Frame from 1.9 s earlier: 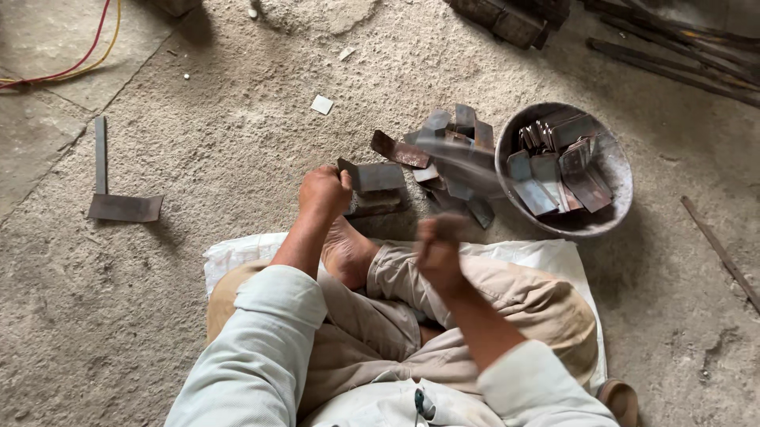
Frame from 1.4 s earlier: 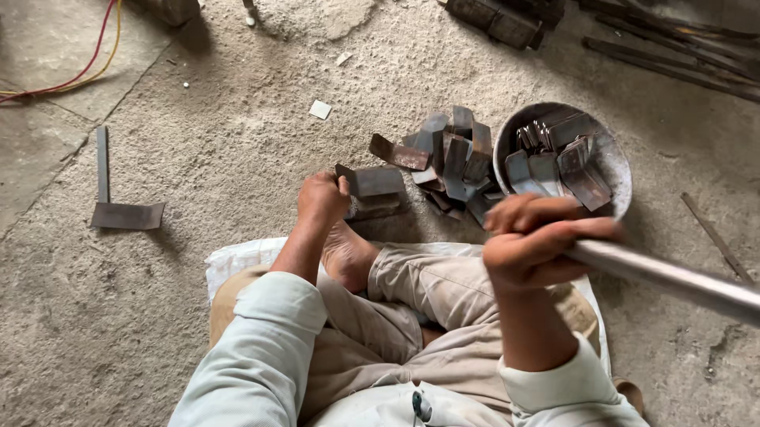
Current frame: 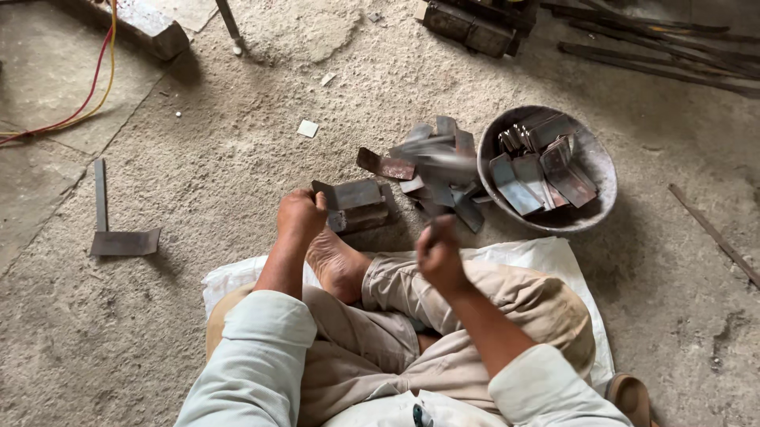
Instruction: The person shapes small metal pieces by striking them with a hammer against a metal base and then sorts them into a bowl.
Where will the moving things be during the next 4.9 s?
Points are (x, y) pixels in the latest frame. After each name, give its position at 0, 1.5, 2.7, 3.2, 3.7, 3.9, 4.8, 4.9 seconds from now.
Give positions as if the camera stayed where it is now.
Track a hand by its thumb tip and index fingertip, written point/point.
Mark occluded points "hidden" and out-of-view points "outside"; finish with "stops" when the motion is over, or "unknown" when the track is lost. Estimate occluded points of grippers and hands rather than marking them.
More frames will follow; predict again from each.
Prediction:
steel-handled hammer: (442, 190) (404, 261) (403, 265) (406, 262) (408, 260) (411, 259) (434, 200) (445, 197)
blue-grey bent metal plate: (350, 193) (444, 168) stops
brown-grey bent metal plate: (125, 243) (125, 243) (88, 244) (337, 165) (384, 197) (381, 199) (355, 189) (356, 190)
left hand: (322, 192)/(314, 197) (334, 210)/(331, 196) (145, 240)/(140, 234) (294, 173)/(297, 181) (352, 199)/(357, 197) (345, 202)/(349, 195) (331, 183)/(321, 177) (334, 185)/(323, 187)
right hand: (423, 232)/(428, 223) (406, 284)/(407, 286) (418, 286)/(410, 288) (415, 282)/(409, 283) (414, 278)/(410, 281) (414, 278)/(410, 281) (430, 258)/(434, 256) (439, 253)/(442, 249)

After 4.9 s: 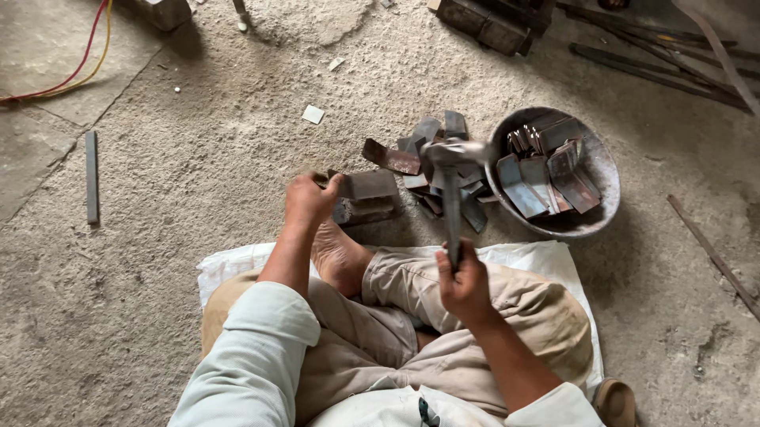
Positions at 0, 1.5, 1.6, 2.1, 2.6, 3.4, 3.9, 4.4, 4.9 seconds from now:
steel-handled hammer: (451, 199) (431, 154) (531, 147) (436, 159) (412, 194) (428, 193) (435, 236) (410, 255) (408, 260)
brown-grey bent metal plate: (359, 185) (354, 188) (353, 185) (355, 188) (357, 188) (356, 190) (355, 178) (353, 178) (440, 162)
left hand: (336, 178)/(324, 179) (328, 182)/(322, 185) (328, 182)/(323, 184) (329, 183)/(322, 189) (331, 184)/(324, 190) (331, 187)/(324, 193) (321, 182)/(322, 197) (325, 187)/(326, 198) (419, 196)/(408, 214)
right hand: (441, 256)/(445, 253) (430, 215)/(437, 206) (459, 216)/(468, 208) (436, 221)/(441, 214) (417, 237)/(425, 222) (430, 239)/(435, 228) (426, 264)/(431, 270) (405, 273)/(407, 280) (395, 283)/(396, 284)

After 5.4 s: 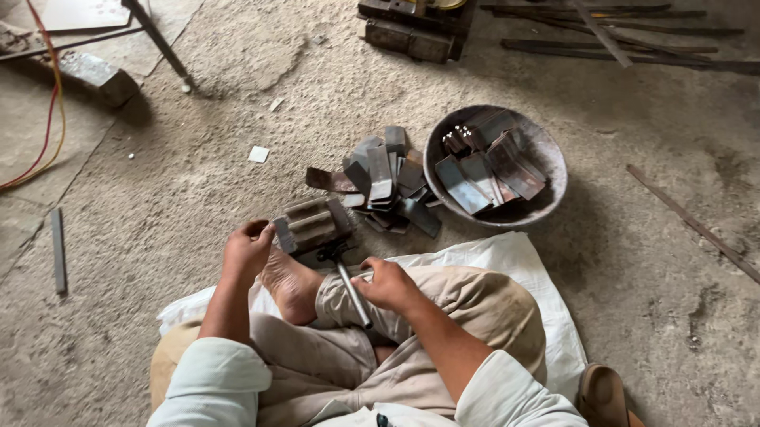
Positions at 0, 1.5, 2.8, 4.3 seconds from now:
brown-grey bent metal plate: (379, 172) (379, 172) (350, 194) hidden
left hand: (275, 226)/(270, 222) (300, 255)/(294, 198) (323, 217)/(344, 227) (285, 214)/(317, 209)
right hand: (353, 280)/(367, 265) (346, 286)/(355, 272) (366, 210)/(376, 206) (323, 243)/(318, 241)

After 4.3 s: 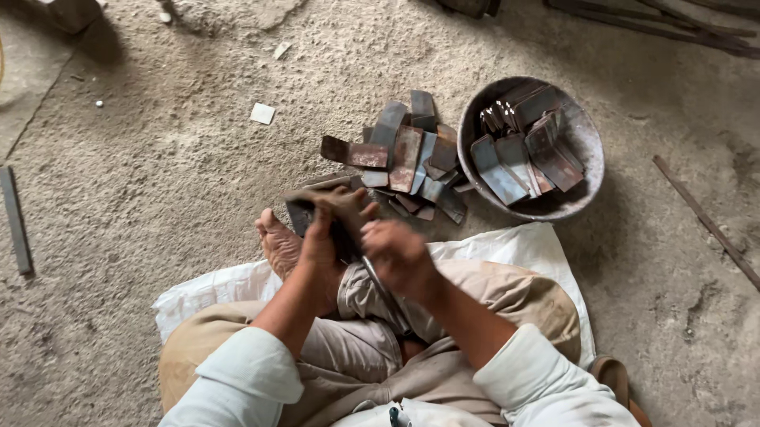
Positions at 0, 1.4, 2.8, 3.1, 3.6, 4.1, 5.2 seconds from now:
dark rusty bent metal plate: (354, 153) (348, 121) hidden hidden hidden hidden hidden
copper-streaked bent metal plate: (405, 159) (405, 159) (405, 159) (405, 159) (405, 153) (410, 151) (295, 186)
thick stack of bent metal plates: (332, 210) (301, 198) (299, 197) (312, 192) (301, 198) (302, 199) (294, 194)
left hand: (321, 202)/(349, 191) (288, 172)/(321, 168) (299, 176)/(321, 168) (287, 180)/(329, 164) (291, 174)/(312, 169) (293, 175)/(319, 170) (297, 177)/(325, 167)
right hand: (370, 242)/(370, 242) (355, 115)/(351, 116) (401, 140)/(414, 119) (365, 193)/(377, 171) (406, 188)/(397, 166) (420, 153)/(429, 130) (389, 196)/(381, 172)

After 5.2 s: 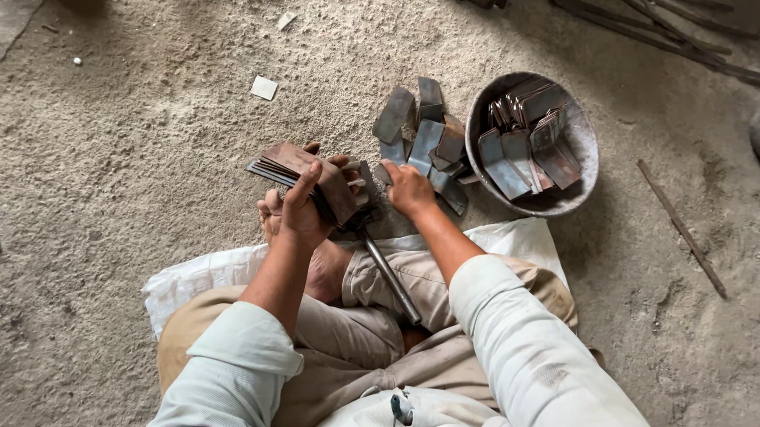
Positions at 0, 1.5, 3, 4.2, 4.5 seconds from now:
thick stack of bent metal plates: (306, 183) (329, 189) (389, 213) (562, 184) hidden
left hand: (313, 165)/(339, 156) (333, 175)/(363, 166) (376, 207)/(383, 194) (387, 218)/(385, 203) (389, 222)/(384, 206)
right hand: (390, 187)/(383, 161) (359, 231)/(369, 194) (388, 216)/(391, 204) (567, 179)/(579, 177) (561, 156)/(581, 149)

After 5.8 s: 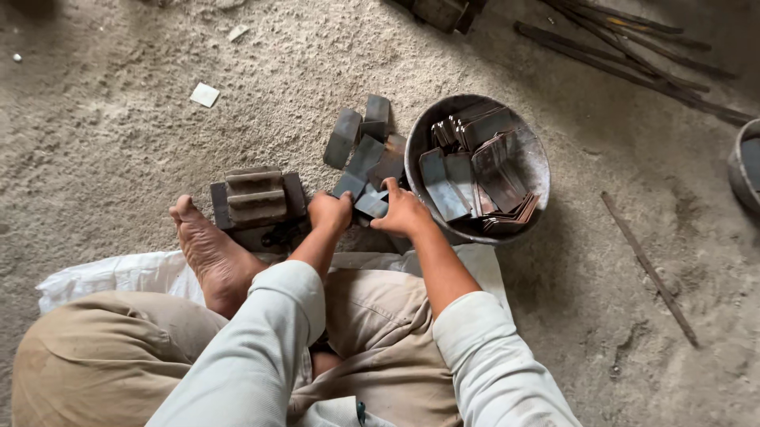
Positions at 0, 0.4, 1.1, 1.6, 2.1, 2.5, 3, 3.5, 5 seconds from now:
stack of dark bent metal plates: (354, 190) (350, 190) (368, 248) (375, 205) (354, 214) (296, 210) (276, 200) (287, 194) (275, 191)
rust-brown bent metal plate: (391, 160) (391, 160) (391, 160) (391, 160) (391, 160) (391, 160) (388, 161) (393, 139) (384, 122)
left hand: (349, 191)/(332, 198) (329, 200)/(316, 199) (352, 203)/(344, 216) (362, 181)/(361, 174) (354, 194)/(360, 196) (281, 184)/(307, 184) (273, 185)/(290, 183) (285, 176)/(295, 171) (270, 169)/(280, 171)
right hand: (375, 223)/(387, 185) (424, 187)/(416, 174) (369, 241)/(363, 237) (382, 196)/(358, 206) (343, 240)/(362, 202) (370, 209)/(379, 200) (390, 196)/(397, 176) (414, 186)/(371, 153) (396, 140)/(398, 119)

